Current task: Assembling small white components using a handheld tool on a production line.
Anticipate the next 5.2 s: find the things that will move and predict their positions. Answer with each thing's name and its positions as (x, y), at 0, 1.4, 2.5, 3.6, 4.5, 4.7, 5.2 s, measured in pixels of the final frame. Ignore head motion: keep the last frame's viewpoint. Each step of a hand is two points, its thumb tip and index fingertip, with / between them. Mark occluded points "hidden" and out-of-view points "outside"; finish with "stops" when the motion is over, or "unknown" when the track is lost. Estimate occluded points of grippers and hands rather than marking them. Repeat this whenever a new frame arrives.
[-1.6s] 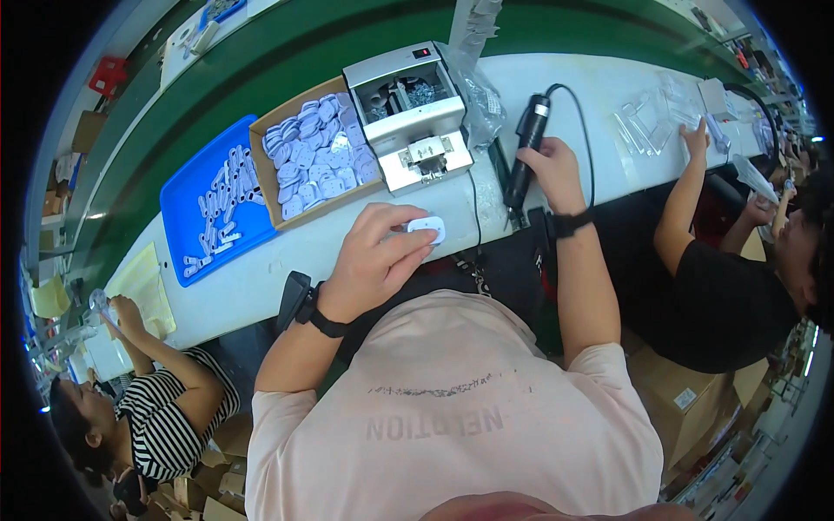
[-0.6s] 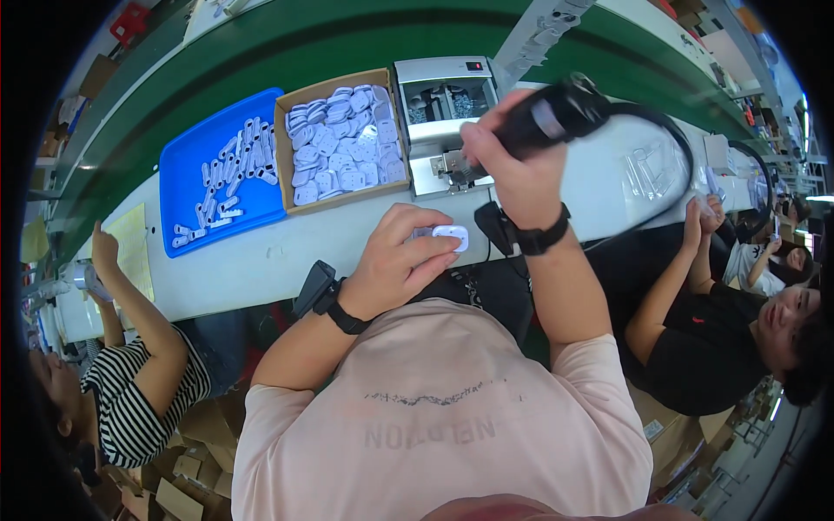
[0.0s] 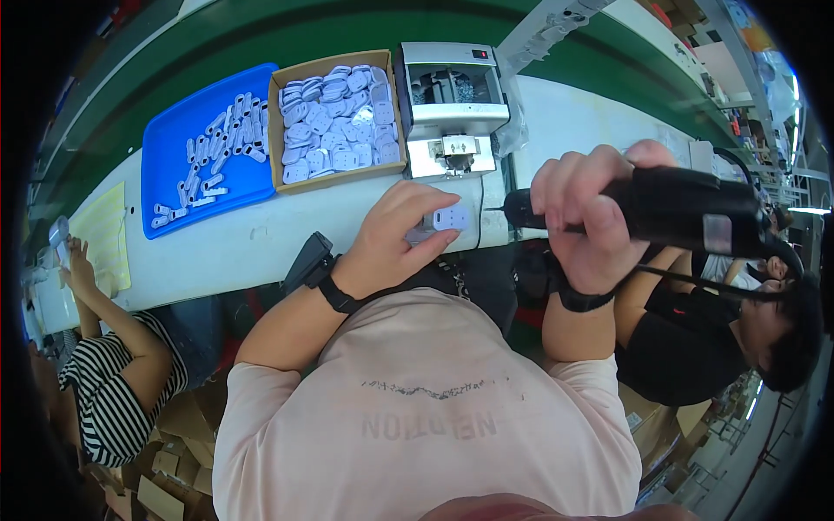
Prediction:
black electric screwdriver: (639, 208) (541, 173) (540, 153) (617, 224) (514, 131) (647, 207) (650, 288)
left hand: (452, 235)/(458, 206) (461, 234)/(465, 203) (455, 243)/(459, 211) (458, 232)/(458, 216) (451, 237)/(463, 206) (452, 237)/(470, 210) (460, 236)/(474, 215)
right hand: (580, 200)/(623, 134) (511, 190)/(553, 138) (489, 155)/(514, 112) (496, 203)/(545, 148) (463, 147)/(481, 117) (534, 170)/(563, 131) (517, 202)/(567, 153)

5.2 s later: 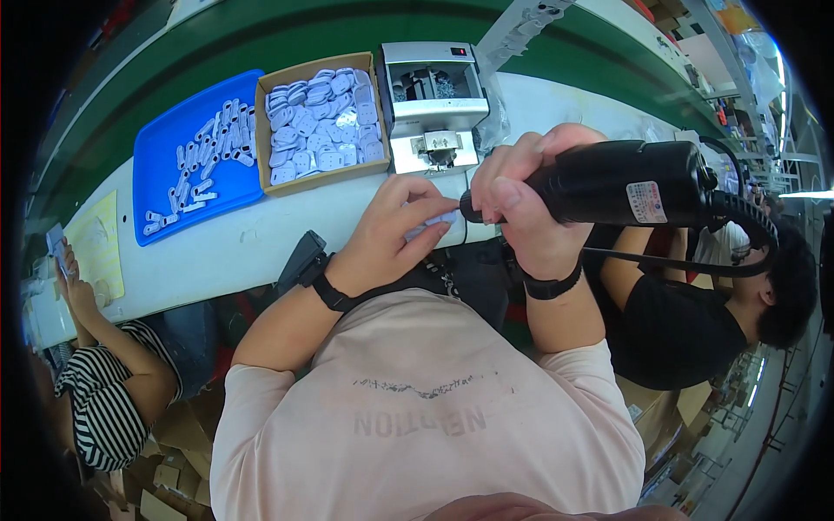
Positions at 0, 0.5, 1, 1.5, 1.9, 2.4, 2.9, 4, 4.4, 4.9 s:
black electric screwdriver: (593, 185) (584, 170) (677, 231) (512, 169) stops
lilac handheld fan: (435, 221) (435, 218) (432, 225) (389, 218) (377, 222) (377, 222) (371, 219) (387, 225) (390, 224) (392, 232)
narrow lilac button panel: hidden hidden hidden hidden (218, 149) (282, 177) (393, 208) (390, 225) stops
left hand: (443, 228)/(455, 206) (443, 227)/(453, 205) (436, 237)/(444, 202) (398, 235)/(415, 206) (232, 157)/(226, 144) (285, 191)/(282, 164) (367, 224)/(369, 189) (378, 238)/(385, 219) (376, 236)/(385, 217) (379, 250)/(387, 228)
right hand: (494, 184)/(539, 132) (487, 181)/(533, 131) (593, 221)/(622, 170) (508, 160)/(520, 152) (522, 171)/(541, 154) (457, 201)/(457, 172) (408, 223)/(405, 204) (407, 235)/(404, 224) (403, 234)/(403, 222) (401, 249)/(399, 227)

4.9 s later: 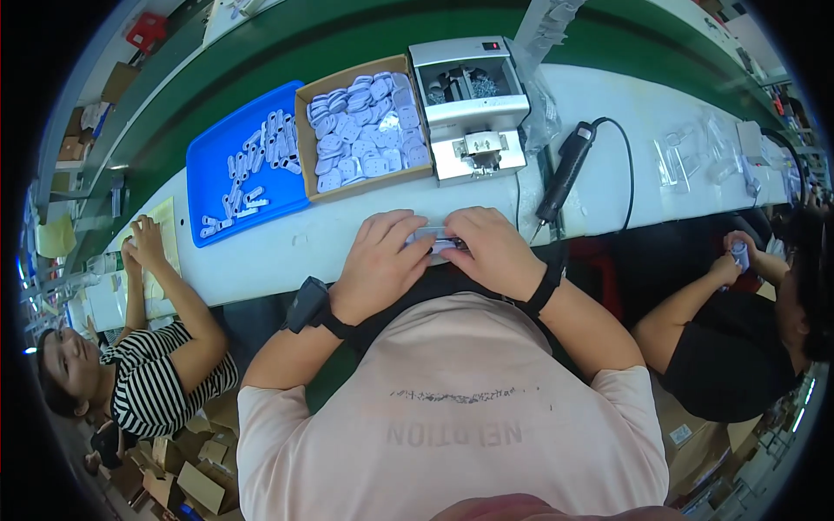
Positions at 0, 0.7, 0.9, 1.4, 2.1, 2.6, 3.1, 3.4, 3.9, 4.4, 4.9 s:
lilac handheld fan: (434, 240) (440, 249) (442, 246) (436, 252) (382, 253) (209, 278) (187, 255) (101, 261) stops
lilac handheld fan: hidden (629, 117) (629, 117) (629, 117) (629, 117) (629, 117) (650, 121) (636, 109) (673, 190) (573, 233) (452, 247)
narrow lilac button panel: (435, 233) (438, 241) (439, 241) (435, 239) (423, 234) (237, 239) (185, 242) hidden hidden hidden hidden
left hand: (427, 254)/(434, 233) (431, 265)/(434, 233) (430, 266)/(434, 236) (430, 260)/(431, 233) (419, 265)/(423, 227) (255, 278)/(231, 271) (206, 261)/(180, 271) (281, 250)/(250, 237) (419, 212)/(416, 150) (477, 243)/(464, 155) (366, 217)/(357, 181)
right hand: (451, 253)/(449, 231) (454, 263)/(445, 236) (454, 261)/(443, 234) (453, 255)/(446, 233) (450, 244)/(448, 219) (598, 195)/(593, 190) (642, 135)/(650, 139) (639, 135)/(648, 142) (668, 199)/(653, 197) (574, 228)/(558, 221) (502, 242)/(498, 211)

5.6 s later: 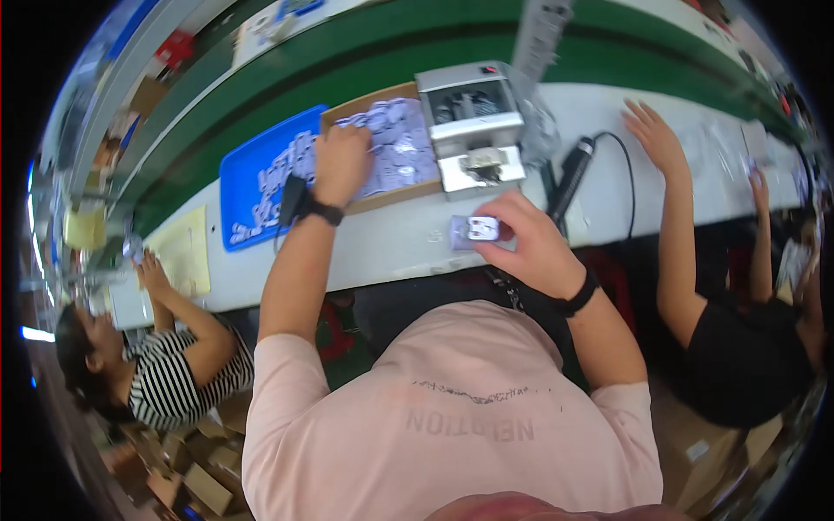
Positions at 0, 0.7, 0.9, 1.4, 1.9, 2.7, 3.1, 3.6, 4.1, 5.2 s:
black electric screwdriver: (568, 181) (568, 181) (568, 181) (624, 192) (609, 189) (527, 136) (589, 170) (527, 164) (525, 199) (520, 143)
lilac handheld fan: (473, 232) (493, 215) (483, 222) (477, 222) (484, 223) (385, 218) (364, 223) (363, 229) (343, 209) (347, 232)
lilac end cap: hidden (480, 218) (471, 228) (467, 233) (473, 238) (486, 230) (486, 230) (488, 231) (494, 230) (477, 242)
left hand: (371, 151)/(364, 146) (470, 239)/(481, 218) (471, 247)/(480, 228) (466, 250)/(472, 230) (474, 255)/(477, 234) (491, 249)/(487, 229) (491, 247)/(490, 217) (494, 245)/(493, 216) (501, 248)/(498, 216) (483, 258)/(477, 227)
right hand: (486, 247)/(483, 219) (485, 243)/(479, 209) (566, 194)/(567, 189) (608, 184)/(625, 167) (572, 185)/(592, 164) (490, 148)/(505, 117) (567, 161)/(594, 112) (502, 181)/(529, 122) (518, 215)/(558, 167) (493, 146)/(510, 119)

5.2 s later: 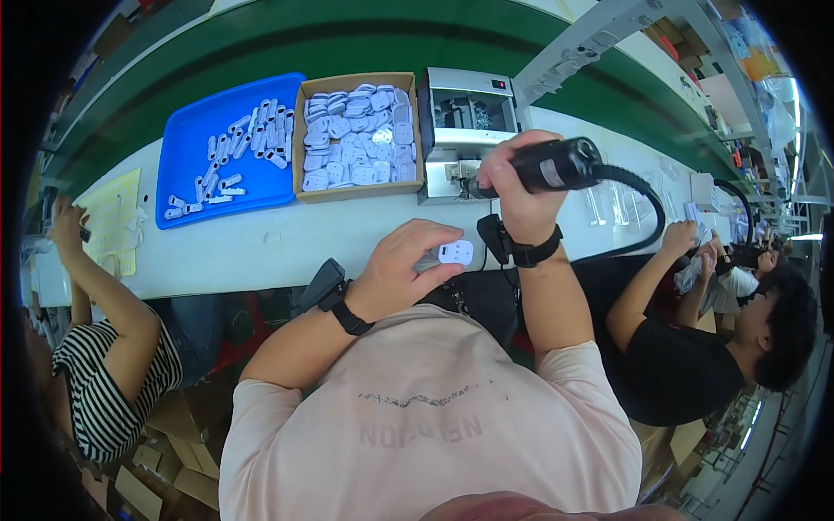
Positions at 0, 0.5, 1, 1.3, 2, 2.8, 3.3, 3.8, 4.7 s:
black electric screwdriver: (541, 169) (582, 204) (610, 247) (599, 268) (555, 177) (537, 149) (636, 249) (617, 248) (533, 158)
lilac handheld fan: (443, 257) (456, 251) (459, 245) (459, 239) (460, 246) (458, 245) (458, 244) (464, 249) (457, 261)
lilac end cap: (455, 253) (466, 248) (468, 242) (466, 237) (464, 245) (462, 243) (464, 242) (470, 247) (461, 260)
left hand: (457, 268)/(459, 237) (468, 264)/(470, 232) (470, 258)/(475, 226) (473, 262)/(477, 241) (464, 261)/(465, 243) (464, 261)/(465, 245) (467, 258)/(468, 237) (474, 262)/(479, 238) (465, 273)/(471, 247)
right hand: (498, 161)/(522, 140) (538, 195)/(560, 167) (568, 247)/(600, 202) (534, 258)/(579, 221) (506, 169)/(535, 150) (494, 146)/(510, 129) (602, 231)/(625, 194) (542, 243)/(587, 205) (494, 167)/(517, 143)

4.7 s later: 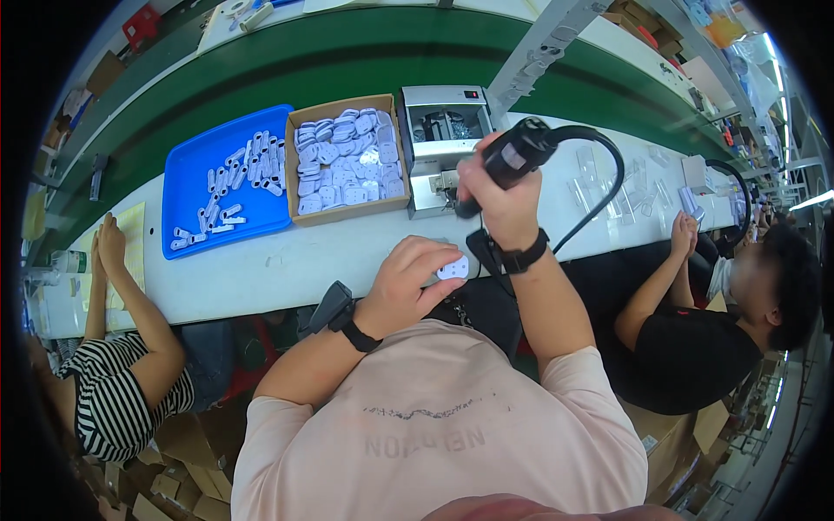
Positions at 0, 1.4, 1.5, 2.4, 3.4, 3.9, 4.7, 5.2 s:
black electric screwdriver: (508, 162) (563, 194) (583, 197) (550, 206) (557, 219) (540, 223) (516, 209) (528, 210)
lilac handheld fan: (447, 270) (451, 260) (449, 256) (373, 254) (381, 253) stops
left hand: (457, 281)/(460, 255) (458, 273)/(458, 243) (458, 271)/(457, 239) (410, 271)/(418, 246) (445, 259)/(444, 259) (450, 262)/(449, 257) (475, 235)/(468, 230) (338, 131)/(332, 122)
right hand: (472, 175)/(491, 150) (515, 187)/(533, 166) (537, 189)/(556, 166) (575, 176)/(565, 182) (572, 190)/(564, 196) (554, 199)/(546, 202) (529, 199)/(546, 186) (551, 205)/(557, 193)

